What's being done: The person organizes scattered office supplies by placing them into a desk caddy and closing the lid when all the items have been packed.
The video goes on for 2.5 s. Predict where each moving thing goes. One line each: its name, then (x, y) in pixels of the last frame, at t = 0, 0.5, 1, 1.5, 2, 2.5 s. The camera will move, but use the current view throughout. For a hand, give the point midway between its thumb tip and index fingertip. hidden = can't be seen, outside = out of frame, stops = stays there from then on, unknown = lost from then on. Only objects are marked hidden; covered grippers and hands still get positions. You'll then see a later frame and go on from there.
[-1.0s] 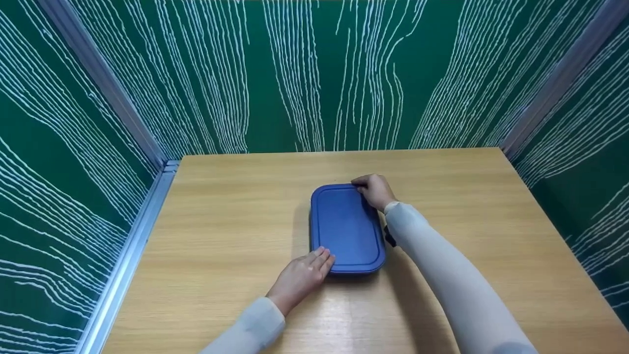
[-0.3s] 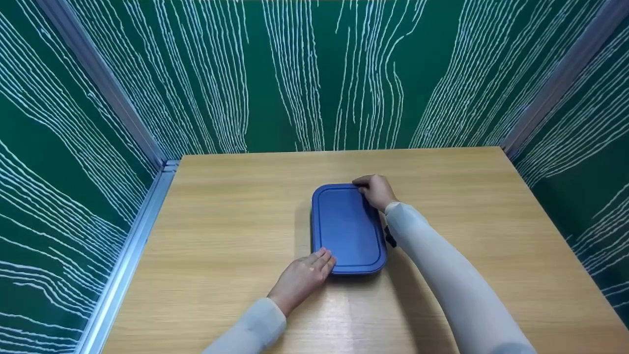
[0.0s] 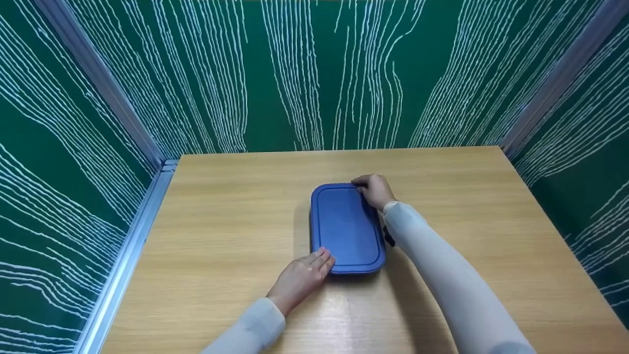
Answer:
left hand: (339, 260) (336, 261) (335, 262) (337, 204) (335, 200) (344, 220)
right hand: (368, 183) (368, 184) (367, 185) (369, 193) (369, 194) (381, 211)

